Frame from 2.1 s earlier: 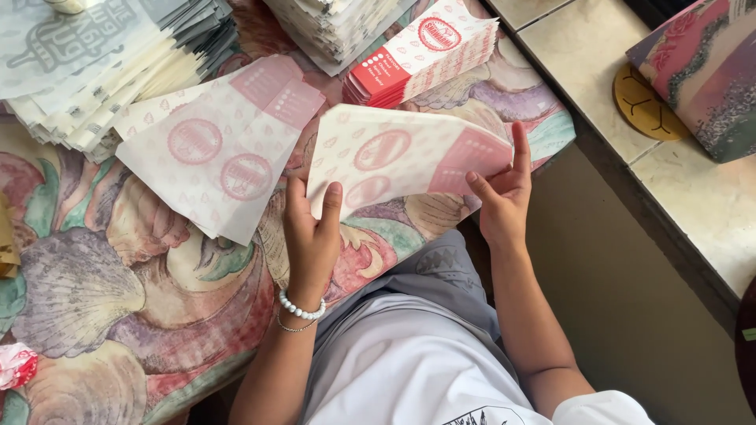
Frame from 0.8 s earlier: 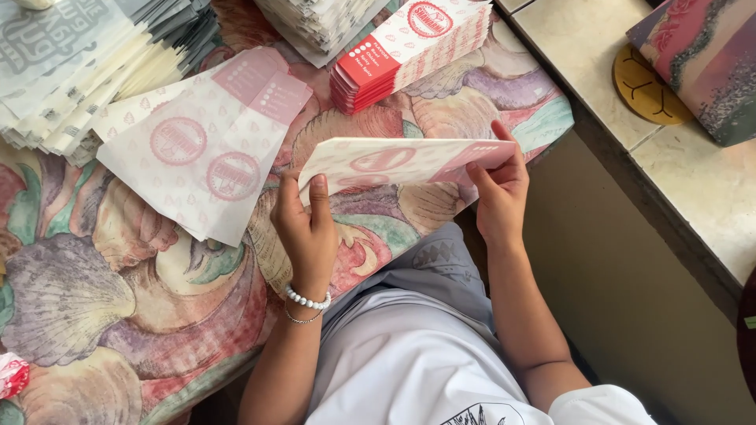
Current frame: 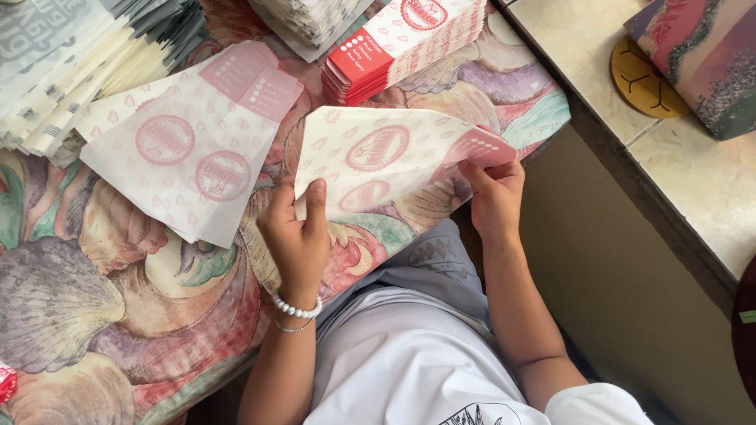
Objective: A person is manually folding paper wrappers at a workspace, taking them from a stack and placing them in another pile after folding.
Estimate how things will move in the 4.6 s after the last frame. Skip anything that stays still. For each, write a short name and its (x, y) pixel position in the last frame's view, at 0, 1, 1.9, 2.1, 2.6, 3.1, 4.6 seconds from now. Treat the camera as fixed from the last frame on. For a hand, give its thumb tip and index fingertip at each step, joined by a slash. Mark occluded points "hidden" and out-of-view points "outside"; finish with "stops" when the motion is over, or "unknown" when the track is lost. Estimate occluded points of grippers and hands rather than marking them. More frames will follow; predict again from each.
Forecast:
red and white shawarma paper wrapper: (396, 156) (396, 167) (389, 159) (389, 160) (398, 234) (392, 233) (395, 223)
left hand: (315, 181)/(318, 179) (321, 189)/(321, 177) (331, 193)/(334, 188) (335, 196)/(333, 190) (302, 227)/(271, 188) (313, 182)/(323, 181) (310, 182)/(320, 182)
right hand: (460, 166)/(480, 139) (456, 164)/(471, 150) (415, 117)/(418, 102) (417, 114)/(415, 106) (388, 172)/(379, 171) (370, 174)/(374, 179) (392, 160)/(385, 170)

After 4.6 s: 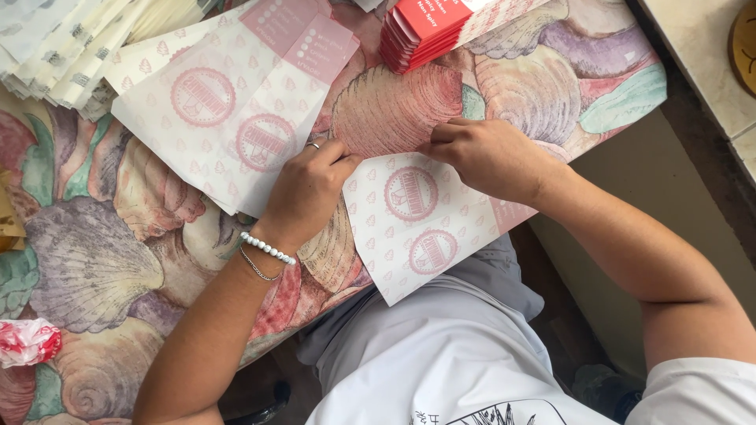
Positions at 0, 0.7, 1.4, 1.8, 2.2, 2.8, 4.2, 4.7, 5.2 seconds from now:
left hand: (348, 161)/(358, 161) (357, 165)/(363, 167) (369, 185)/(389, 163) (378, 196)/(388, 160) (377, 199)/(397, 158) (382, 197)/(414, 161) (427, 189)/(456, 152) (410, 190)/(427, 157) (393, 199)/(396, 157)
right hand: (443, 144)/(432, 154) (437, 161)/(417, 157) (445, 163)/(404, 163) (494, 138)/(467, 146) (491, 154)/(477, 155) (498, 159)/(449, 155) (512, 162)/(488, 148) (507, 168)/(478, 152) (512, 166)/(481, 143)

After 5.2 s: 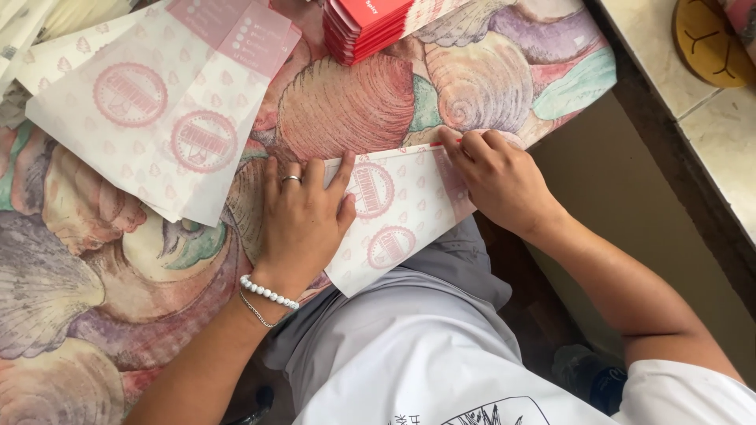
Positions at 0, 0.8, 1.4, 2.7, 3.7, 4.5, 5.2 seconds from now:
red and white shawarma paper wrapper: (396, 210) (397, 208) (392, 210) (418, 132) (416, 133) (411, 125) (427, 140)
left hand: (352, 195)/(351, 151) (355, 194)/(362, 152) (373, 185)/(383, 157) (334, 145)/(342, 136) (313, 129)/(319, 127) (308, 134)/(316, 129) (337, 183)/(344, 179)
right hand: (469, 155)/(437, 133) (470, 158)/(446, 130) (468, 168)/(425, 144) (441, 157)/(462, 129) (392, 106)/(376, 77) (384, 216)/(346, 198) (394, 225)/(351, 199)

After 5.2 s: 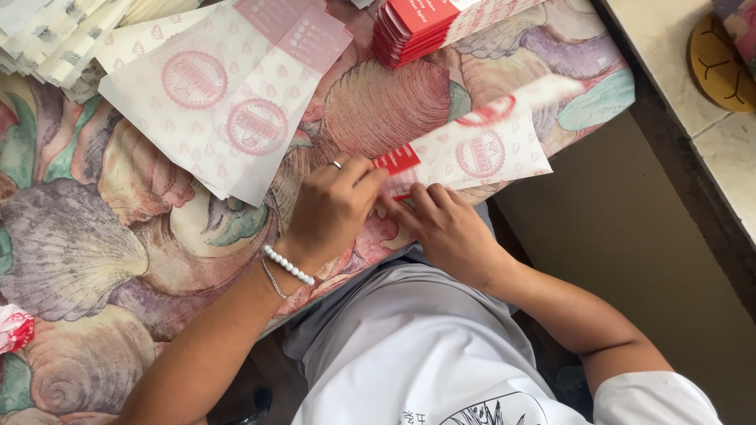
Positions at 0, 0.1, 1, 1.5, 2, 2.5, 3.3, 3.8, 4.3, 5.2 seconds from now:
red and white shawarma paper wrapper: (467, 144) (477, 151) (461, 160) stops
left hand: (378, 180)/(385, 176) (384, 192)/(389, 189) (380, 207)/(388, 199) (383, 206)/(391, 198) (382, 208)/(390, 200) (383, 210)/(393, 200) (381, 205)/(391, 198) stops
right hand: (426, 225)/(388, 196) (431, 229)/(397, 196) (417, 193)/(410, 196) (444, 192)/(437, 191) (427, 193)/(426, 194) (451, 194)/(443, 194) (463, 189)/(456, 187) (477, 192)/(475, 189) (491, 185)/(488, 181) (477, 189)/(473, 187)

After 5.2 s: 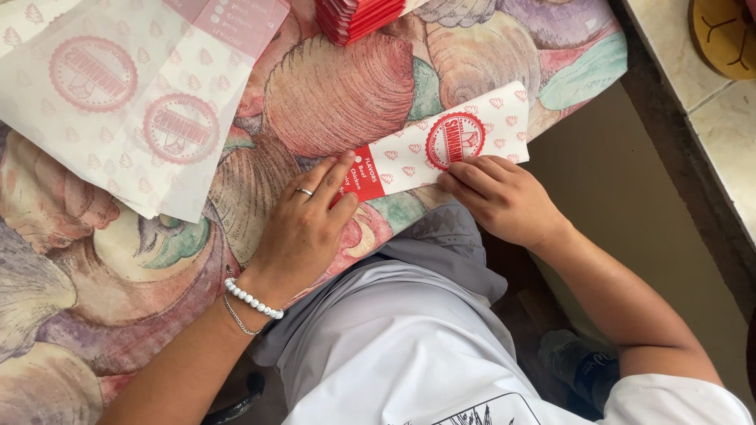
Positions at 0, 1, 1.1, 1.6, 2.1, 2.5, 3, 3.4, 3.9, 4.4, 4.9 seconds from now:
red and white shawarma paper wrapper: (431, 150) (429, 149) (429, 149) (421, 147) (432, 147) (426, 148) (418, 139) (420, 131) (422, 131) (422, 131) (412, 134)
left hand: (345, 203)/(348, 196) (349, 206)/(354, 198) (349, 206)/(354, 197) (356, 217)/(369, 191) (355, 220)/(381, 186) (359, 216)/(379, 190) (357, 200)/(373, 189) (354, 197)/(373, 183) (371, 188)/(378, 180) (357, 178)/(368, 178) (366, 186)/(381, 164)
right hand: (450, 182)/(444, 177) (450, 174)/(447, 166) (422, 170)/(412, 157) (440, 131)/(420, 122) (439, 189)/(432, 179) (491, 176)/(477, 164) (488, 154)/(479, 154) (488, 149)/(474, 148) (478, 151)/(465, 154) (497, 151)/(485, 147) (440, 126)/(423, 116)

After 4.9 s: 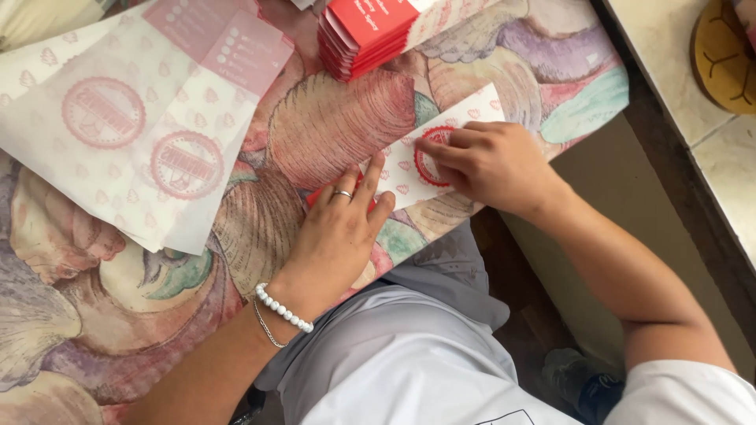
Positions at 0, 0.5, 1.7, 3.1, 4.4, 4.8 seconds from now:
red and white shawarma paper wrapper: (416, 165) (414, 150) (414, 160) outside outside outside
red and white shawarma paper wrapper: (151, 122) (151, 122) (151, 122) (151, 122) (162, 86) (150, 81)
left hand: (370, 215)/(385, 193) (369, 235)/(409, 181) (378, 239)/(412, 166) (239, 155)/(187, 105) (169, 164)/(167, 158) (155, 162)/(109, 141)
right hand: (443, 158)/(426, 149) (485, 86)/(479, 93) (471, 119)/(449, 100) outside (190, 145)/(165, 126) (188, 156)/(181, 144)

